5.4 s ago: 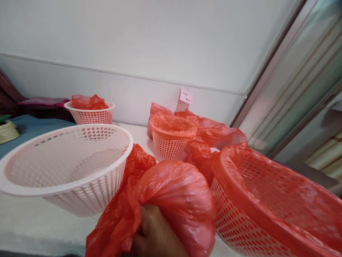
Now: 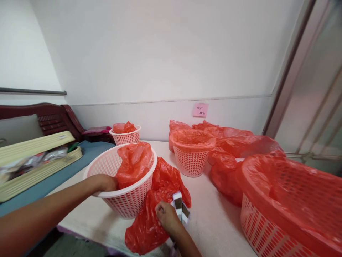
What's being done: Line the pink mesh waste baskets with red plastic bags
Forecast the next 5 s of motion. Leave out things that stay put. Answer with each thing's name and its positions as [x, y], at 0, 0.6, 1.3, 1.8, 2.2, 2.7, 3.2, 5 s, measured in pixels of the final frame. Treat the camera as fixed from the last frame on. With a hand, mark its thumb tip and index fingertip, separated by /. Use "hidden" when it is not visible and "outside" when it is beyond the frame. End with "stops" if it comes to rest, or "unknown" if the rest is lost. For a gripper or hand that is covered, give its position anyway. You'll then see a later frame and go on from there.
filled red plastic bag: hidden [130, 163] [130, 163] [130, 163] [129, 163] [128, 161] [129, 160] [97, 144]
large pale pink mesh basket: [126, 186] [126, 186] [126, 186] [127, 187] [128, 185] [127, 186] [128, 184] [100, 161]
right hand: [158, 213]/[156, 213] [157, 220]/[153, 215] [159, 213]/[160, 198] [160, 211]/[160, 197] [158, 205]/[162, 195] [161, 210]/[164, 199] [162, 210]/[163, 200] unknown

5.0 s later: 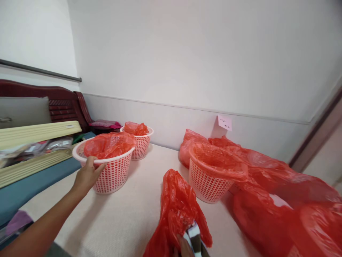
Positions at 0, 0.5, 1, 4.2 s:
left hand: [105, 163]/[98, 163] [106, 158]/[98, 158] [116, 192]/[114, 183] unknown

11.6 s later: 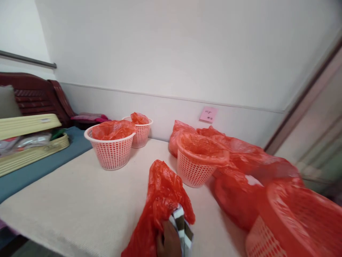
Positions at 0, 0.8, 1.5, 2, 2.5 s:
small pink mesh basket with red liner: [199, 160] [199, 160] [199, 160] [201, 160] [199, 144]
right hand: [162, 231]/[158, 228] [165, 240]/[164, 217] [193, 193]/[189, 184] [199, 168]/[198, 163] [209, 158]/[205, 156]

